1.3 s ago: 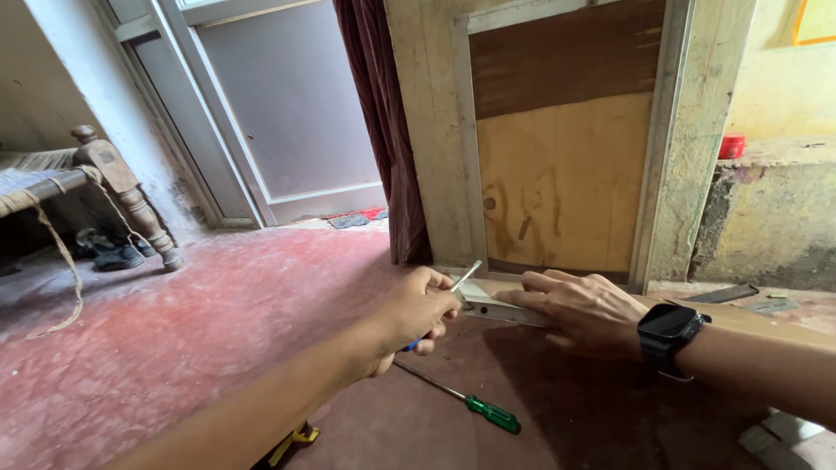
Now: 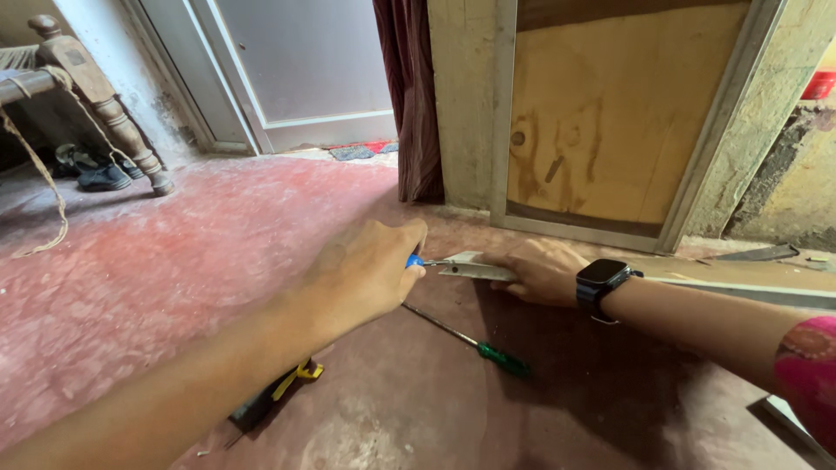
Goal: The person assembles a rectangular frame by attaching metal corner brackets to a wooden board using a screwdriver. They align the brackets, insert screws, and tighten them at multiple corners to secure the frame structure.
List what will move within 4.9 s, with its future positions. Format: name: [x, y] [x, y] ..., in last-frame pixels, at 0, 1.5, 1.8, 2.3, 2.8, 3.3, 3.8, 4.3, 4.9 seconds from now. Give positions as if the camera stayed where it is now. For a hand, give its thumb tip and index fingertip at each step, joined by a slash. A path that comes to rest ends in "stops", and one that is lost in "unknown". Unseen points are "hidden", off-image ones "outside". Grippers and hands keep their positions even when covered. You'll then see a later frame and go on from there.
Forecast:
blue-handled screwdriver: [418, 261] [433, 254] [489, 259] [571, 286] [487, 321] [464, 374] [478, 396] [488, 399] [496, 400]
wooden board with metal frame: [699, 277] [712, 278] [756, 300] [805, 312] [734, 335] [685, 325] [665, 318] [681, 324] [683, 328]
left hand: [424, 270]/[408, 254] [468, 240]/[457, 268] [516, 264]/[508, 265] [604, 293]/[583, 290] [512, 326]/[499, 325] [470, 382]/[469, 343] [477, 408]/[481, 372] [489, 406]/[488, 387] [496, 407]/[495, 385]
right hand: [507, 288]/[480, 259] [514, 275]/[485, 257] [598, 326]/[574, 251] [650, 413]/[659, 401] [609, 333]/[570, 329] [575, 327]/[538, 332] [583, 314]/[549, 314] [590, 321]/[556, 321] [582, 328]/[548, 331]

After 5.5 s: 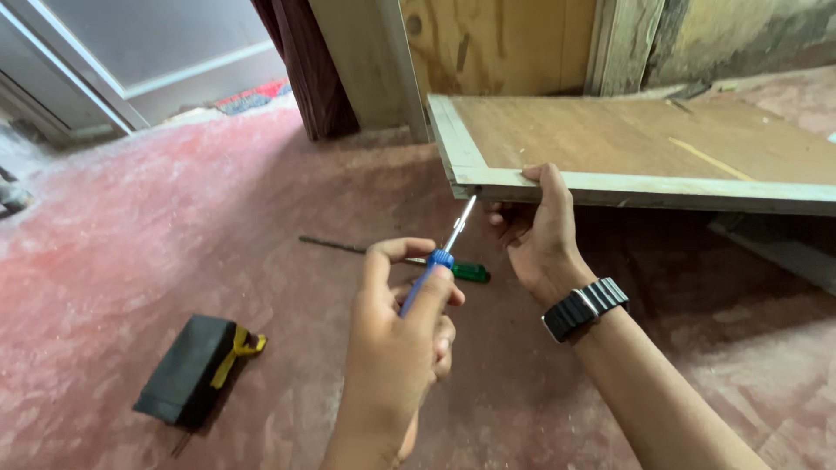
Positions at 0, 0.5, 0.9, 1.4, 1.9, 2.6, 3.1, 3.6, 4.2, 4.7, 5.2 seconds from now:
blue-handled screwdriver: [441, 257] [407, 257] [418, 244] [419, 230] [410, 219] [456, 229] [459, 241] [482, 240] [470, 260] [434, 265] [448, 269]
wooden board with metal frame: [640, 146] [650, 139] [645, 142] [655, 135] [671, 134] [669, 137] [667, 136] [673, 140] [659, 152] [644, 154] [642, 157]
left hand: [435, 266]/[427, 247] [412, 271]/[394, 244] [420, 263]/[402, 235] [418, 252]/[405, 223] [413, 239]/[394, 217] [439, 268]/[439, 226] [449, 284]/[466, 238] [492, 260]/[471, 225] [473, 298]/[469, 257] [411, 256]/[426, 247] [453, 293]/[427, 258]
right hand: [528, 168]/[507, 182] [510, 167]/[504, 183] [511, 170]/[505, 185] [516, 162]/[507, 179] [530, 161]/[521, 177] [536, 167]/[537, 181] [531, 173]/[529, 188] [524, 181]/[521, 196] [513, 193]/[510, 207] stops

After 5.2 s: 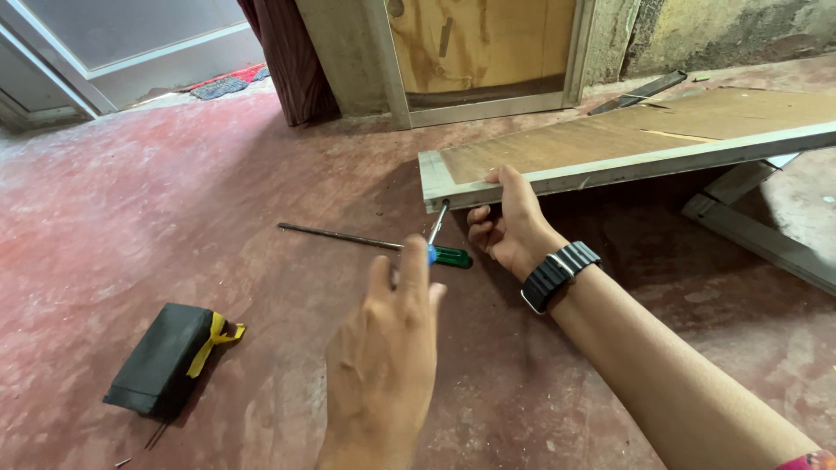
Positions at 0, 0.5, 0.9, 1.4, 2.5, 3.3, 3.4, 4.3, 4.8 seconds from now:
blue-handled screwdriver: [431, 251] [413, 250] [431, 242] [440, 239] [452, 277] [445, 310] [447, 318] [448, 343] [432, 370]
wooden board with metal frame: [624, 138] [621, 132] [623, 134] [629, 138] [626, 150] [607, 182] [606, 187] [610, 203] [610, 201]
left hand: [436, 274]/[410, 239] [423, 279]/[396, 252] [445, 268]/[418, 261] [437, 266]/[436, 238] [470, 266]/[460, 263] [457, 311]/[439, 302] [460, 320]/[438, 309] [458, 342]/[445, 339] [441, 386]/[426, 380]
right hand: [491, 174]/[490, 188] [493, 168]/[489, 181] [492, 168]/[490, 181] [493, 171]/[491, 186] [492, 194]/[486, 209] [487, 236]/[477, 248] [487, 248]/[468, 258] [484, 285]/[472, 284] [486, 283]/[471, 287]

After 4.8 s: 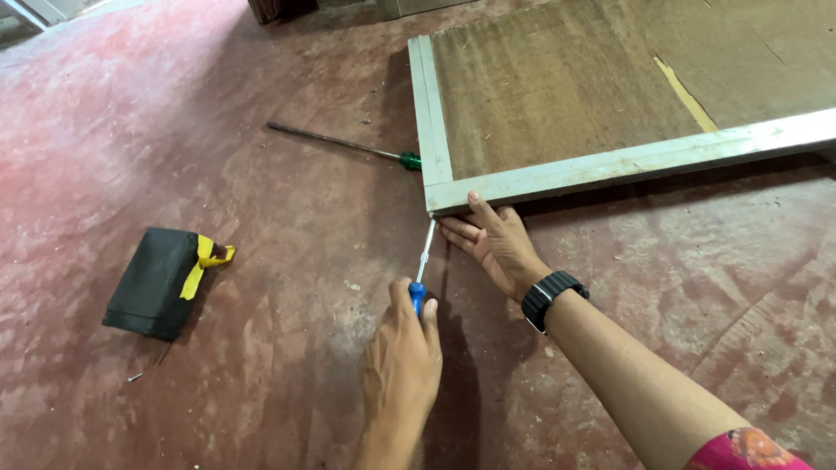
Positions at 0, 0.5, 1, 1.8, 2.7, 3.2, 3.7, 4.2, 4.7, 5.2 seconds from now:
blue-handled screwdriver: [417, 287] [408, 153] outside [340, 13] [188, 30] [192, 33] [228, 43] [243, 23] [207, 5] [259, 1]
wooden board with metal frame: [624, 87] [679, 5] outside outside outside outside outside outside outside outside
left hand: [426, 302]/[411, 297] [427, 186]/[384, 104] outside [344, 43]/outside [188, 50]/[183, 18] [178, 51]/[189, 18] [209, 68]/[203, 44] [218, 51]/[208, 27] [179, 44]/outside [225, 13]/[225, 9]
right hand: [476, 193]/[460, 198] [498, 151]/[479, 149] outside [497, 62]/outside [458, 68]/[414, 44] [436, 78]/[416, 51] [443, 79]/[418, 51] [453, 61]/[426, 34] [465, 57]/[435, 24] [456, 47]/[419, 19]

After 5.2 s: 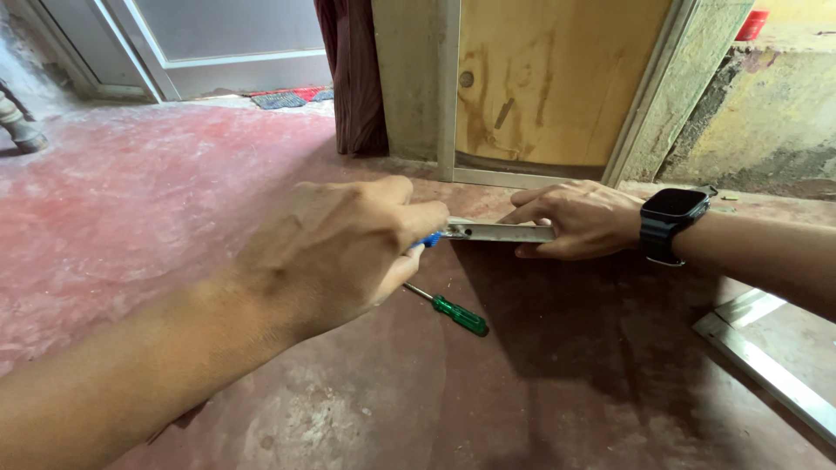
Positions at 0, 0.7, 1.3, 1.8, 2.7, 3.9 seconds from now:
blue-handled screwdriver: [434, 238] [394, 184] [370, 244] [400, 245] [390, 210] [471, 235]
wooden board with metal frame: [640, 225] [639, 218] [642, 214] [649, 218] [654, 213] [667, 214]
left hand: [412, 241]/[411, 236] [378, 198]/[369, 201] [345, 246]/[354, 249] [383, 256]/[391, 249] [393, 245]/[389, 203] [486, 280]/[493, 226]
right hand: [522, 256]/[496, 227] [515, 254]/[494, 228] [552, 260]/[520, 238] [562, 269]/[528, 240] [559, 260]/[523, 232] [555, 254]/[524, 225]

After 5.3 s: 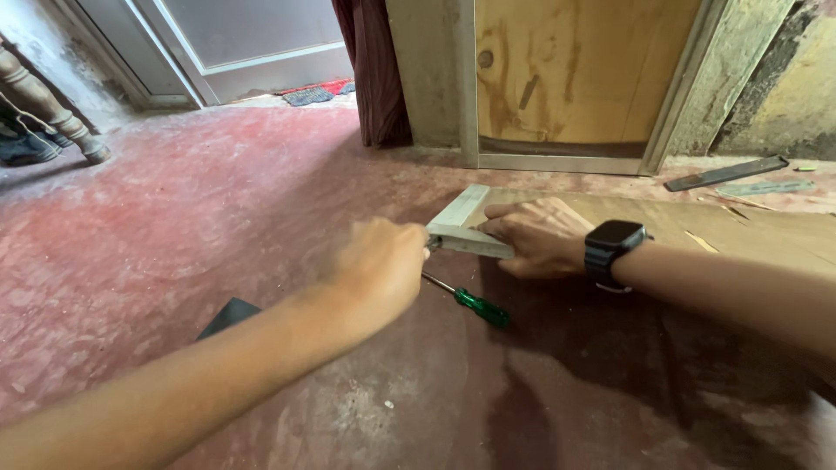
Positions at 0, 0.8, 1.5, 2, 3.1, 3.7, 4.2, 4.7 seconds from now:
blue-handled screwdriver: [430, 247] [409, 275] [394, 263] [397, 250] hidden hidden [440, 288] [425, 290]
wooden board with metal frame: [679, 230] [645, 231] [633, 224] [635, 224] [636, 216] [636, 223] [623, 234] [621, 240]
left hand: [421, 256]/[417, 258] [364, 228]/[357, 216] [360, 307]/[374, 272] [359, 284]/[369, 272] [397, 263]/[400, 257] [414, 263]/[414, 259] [431, 313]/[440, 272] [431, 296]/[429, 287]
right hand: [508, 259]/[495, 240] [519, 269]/[484, 237] [527, 258]/[489, 223] [531, 248]/[494, 213] [527, 240]/[489, 207] [527, 245]/[492, 215] [517, 271]/[482, 237] [512, 279]/[485, 247]

